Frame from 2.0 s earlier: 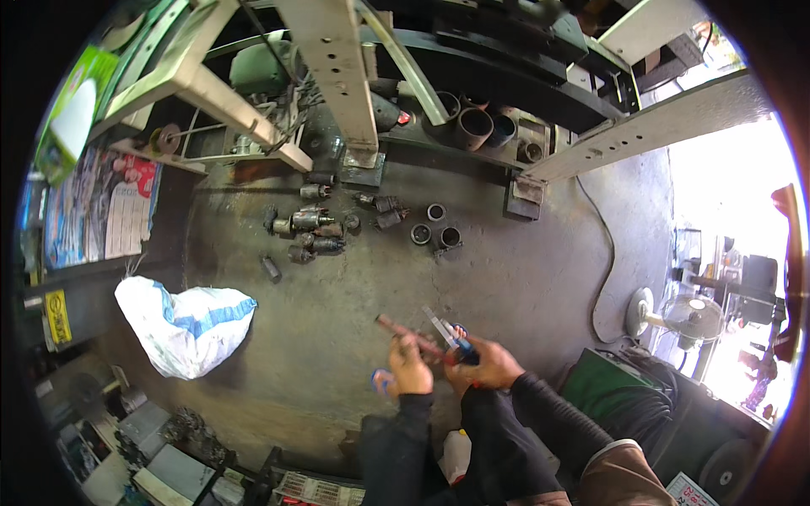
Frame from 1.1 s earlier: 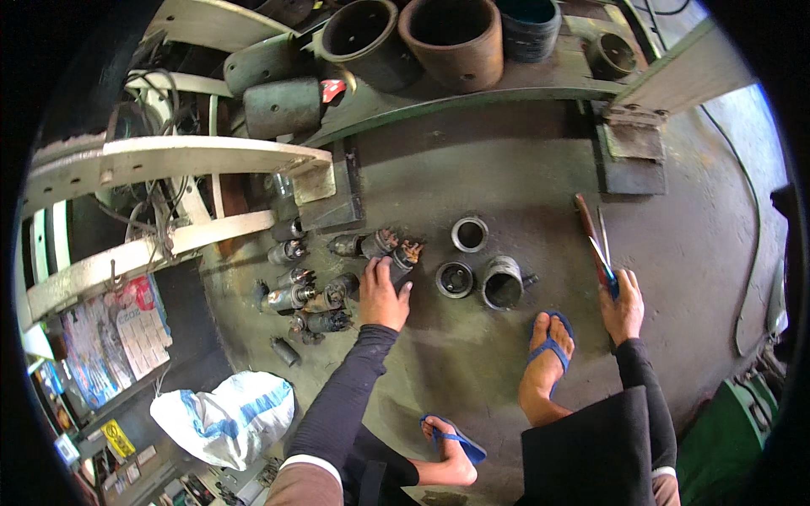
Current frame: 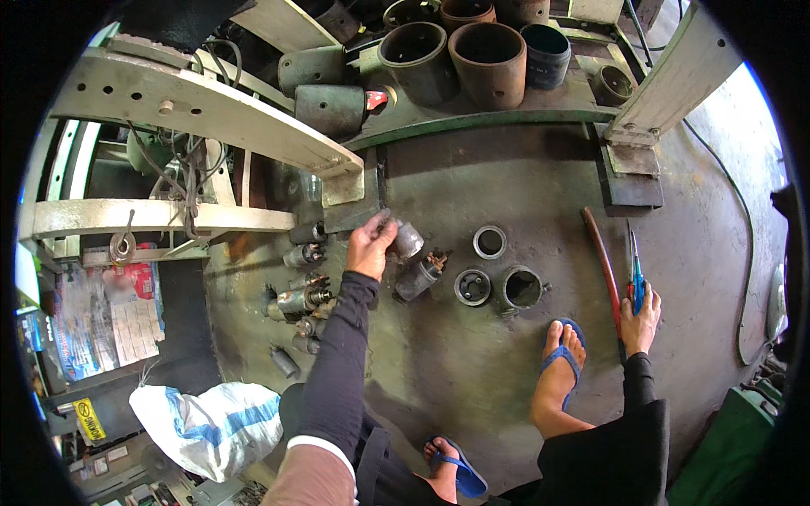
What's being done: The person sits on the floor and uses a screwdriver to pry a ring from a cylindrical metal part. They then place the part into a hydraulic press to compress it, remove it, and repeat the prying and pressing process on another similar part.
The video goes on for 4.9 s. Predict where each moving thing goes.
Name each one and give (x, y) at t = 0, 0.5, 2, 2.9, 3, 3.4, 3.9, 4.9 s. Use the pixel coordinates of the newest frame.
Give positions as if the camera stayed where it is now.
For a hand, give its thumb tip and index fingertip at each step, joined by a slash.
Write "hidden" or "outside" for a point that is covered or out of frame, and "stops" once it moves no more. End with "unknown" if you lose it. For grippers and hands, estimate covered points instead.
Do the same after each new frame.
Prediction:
gray starter solenoid with terminals: (402, 240) (432, 255) (466, 262) (469, 275) (468, 277) (462, 279) (423, 235) (408, 251)
left hand: (393, 221)/(389, 210) (406, 232)/(430, 240) (430, 238)/(456, 239) (441, 246)/(474, 258) (438, 245)/(473, 260) (435, 247)/(466, 262) (443, 246)/(419, 212) (376, 278)/(344, 280)

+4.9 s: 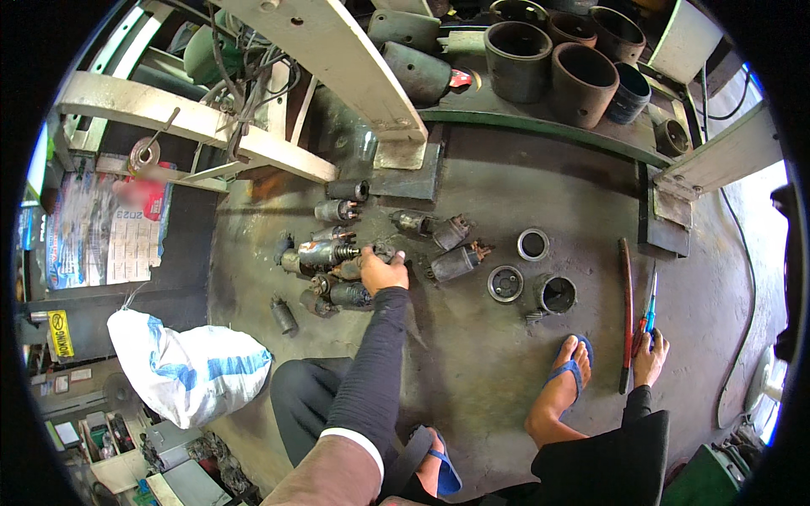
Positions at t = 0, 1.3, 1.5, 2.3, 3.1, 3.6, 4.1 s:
cylindrical solenoid body with bored face: (382, 256) (462, 297) (454, 290) hidden hidden hidden hidden
grooved metal pulley ring: (505, 283) (508, 281) (509, 281) (516, 310) (537, 316) (541, 313) (546, 315)
left hand: (402, 253)/(369, 248) (442, 273)/(465, 292) (427, 270)/(458, 280) (489, 281)/(513, 285) (505, 285)/(530, 291) (511, 281)/(535, 292) (517, 285)/(538, 294)
right hand: (649, 334)/(656, 329) (499, 294)/(503, 265) (495, 291)/(502, 265) (510, 343)/(517, 278) (531, 344)/(541, 290) (553, 315)/(559, 298) (555, 319)/(562, 303)

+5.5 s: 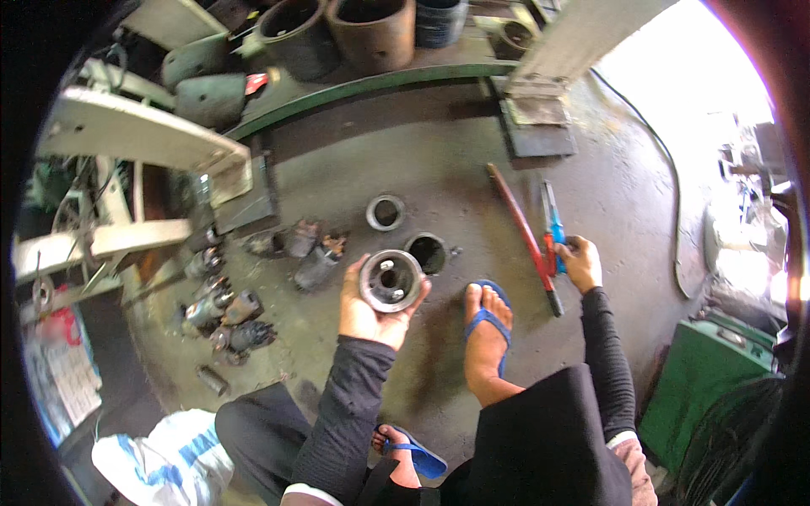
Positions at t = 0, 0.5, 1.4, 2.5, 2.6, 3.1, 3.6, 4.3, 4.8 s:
blue-handled screwdriver: (556, 230) (463, 294) (445, 300) (442, 292) (449, 286) (471, 284) (468, 285) stops
grooved metal pulley ring: (390, 281) (352, 259) (351, 263) (357, 258) (362, 259) (377, 263) stops
left hand: (356, 259)/(379, 256) (311, 244)/(334, 237) (305, 248)/(332, 239) (311, 245)/(331, 235) (314, 246)/(334, 237) (330, 249)/(349, 243) stops
right hand: (554, 246)/(564, 244) (501, 324)/(490, 288) (485, 326)/(474, 279) (502, 308)/(491, 265) (513, 284)/(511, 252) (524, 274)/(518, 252) (523, 292)/(512, 257) (530, 276)/(518, 254) (528, 279)/(515, 260)

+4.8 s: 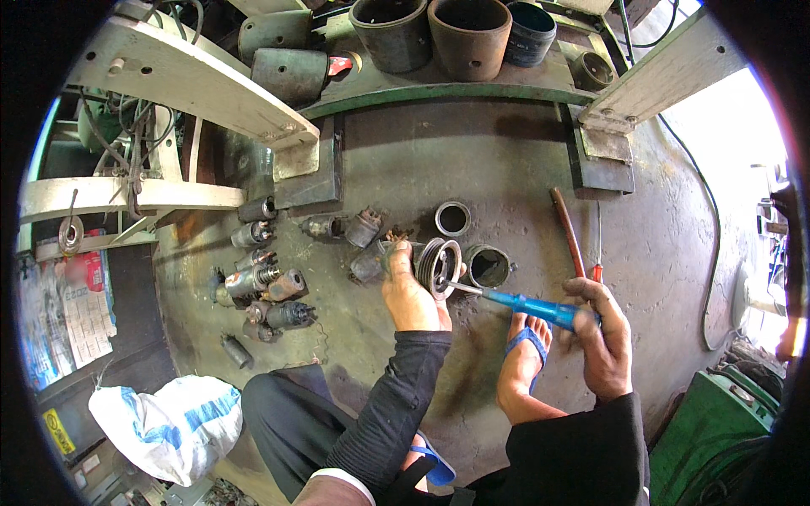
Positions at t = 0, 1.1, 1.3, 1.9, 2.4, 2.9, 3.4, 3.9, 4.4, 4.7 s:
blue-handled screwdriver: (521, 302) (514, 312) (503, 318) (511, 293) (513, 297) (519, 296) (524, 292) (530, 287) stops
left hand: (396, 243)/(412, 240) (390, 244)/(407, 243) (392, 244)/(407, 243) (386, 239)/(403, 238) (388, 237)/(406, 237) (397, 237)/(407, 238) (398, 236)/(412, 238) (407, 235)/(419, 239) (413, 239)/(423, 241) (414, 240)/(424, 242)
right hand: (584, 306)/(572, 286) (555, 333)/(557, 298) (547, 329)/(540, 313) (551, 320)/(549, 299) (547, 331)/(552, 302) (581, 313)/(570, 293) (587, 308)/(575, 282) (595, 300)/(590, 268) stops

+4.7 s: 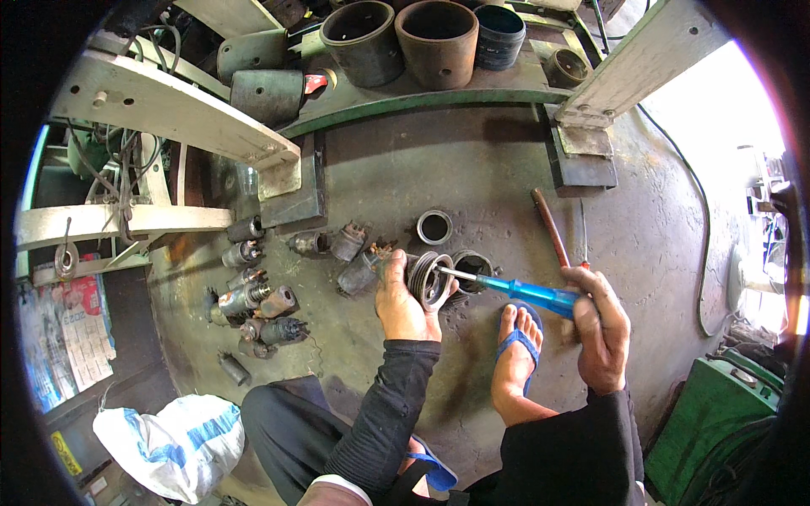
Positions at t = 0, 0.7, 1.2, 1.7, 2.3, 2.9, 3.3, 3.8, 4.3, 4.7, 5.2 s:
blue-handled screwdriver: (516, 290) (510, 292) (530, 296) (526, 290) (521, 294) (514, 301) (500, 312) (536, 243) stops
cylindrical solenoid body with bored face: (404, 269) (401, 272) hidden hidden (405, 271) (402, 270) (396, 265) (337, 265) hidden hidden hidden
grooved metal pulley ring: (432, 280) (427, 281) (424, 286) (434, 278) (433, 280) (435, 280) (429, 279) (367, 267) (317, 340) (320, 336) (197, 67)
left hand: (395, 252)/(406, 252) (388, 255)/(401, 254) (386, 257)/(404, 257) (396, 250)/(412, 250) (396, 253)/(411, 254) (407, 251)/(410, 252) (403, 247)/(403, 249) (328, 248)/(346, 246) (275, 327)/(302, 314) (261, 323)/(284, 305) (84, 99)/(192, 19)
right hand: (581, 301)/(572, 269) (571, 298)/(569, 264) (571, 306)/(569, 268) (584, 295)/(567, 274) (573, 301)/(568, 280) (558, 309)/(557, 283) (528, 315)/(521, 325) (546, 208)/(562, 174) unknown

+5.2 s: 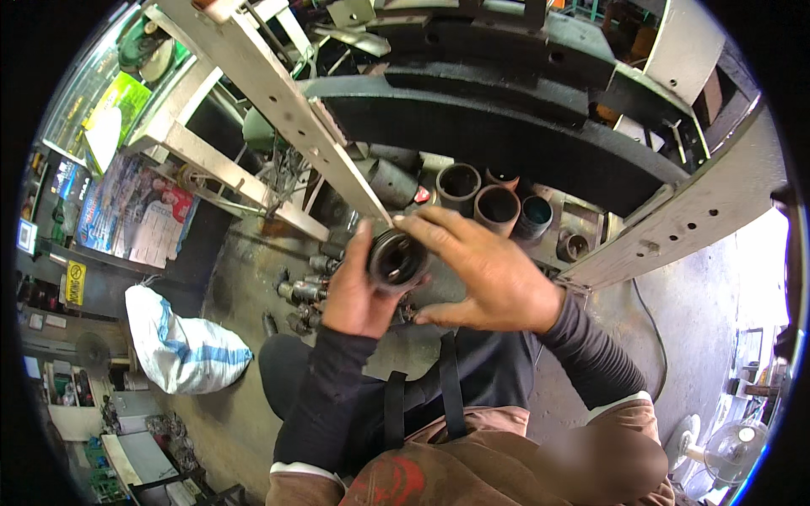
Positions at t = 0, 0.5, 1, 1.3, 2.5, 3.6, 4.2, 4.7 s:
cylindrical solenoid body with bored face: hidden (541, 251) (573, 367) (580, 344) (499, 330) hidden hidden hidden
grooved metal pulley ring: (397, 259) (571, 252) (594, 382) (596, 357) (507, 361) (488, 294) (467, 243) (471, 241)
hollow steel sleeve with side bolts: (454, 350) (454, 350) (455, 345) (490, 290) (500, 313) (494, 335) (514, 335) (492, 328)
left hand: (357, 229)/(397, 229) (440, 326)/(446, 319) (446, 358)/(463, 333) (481, 318)/(493, 265) (496, 344)/(522, 310) (482, 336)/(503, 282) (467, 289)/(474, 205) (473, 307)/(477, 206)
right hand: (431, 303)/(416, 215) (548, 259)/(566, 233) (590, 379)/(602, 364) (575, 354)/(615, 341) (483, 372)/(525, 332) (461, 352)/(516, 314) (492, 356)/(542, 322) (476, 354)/(521, 316)

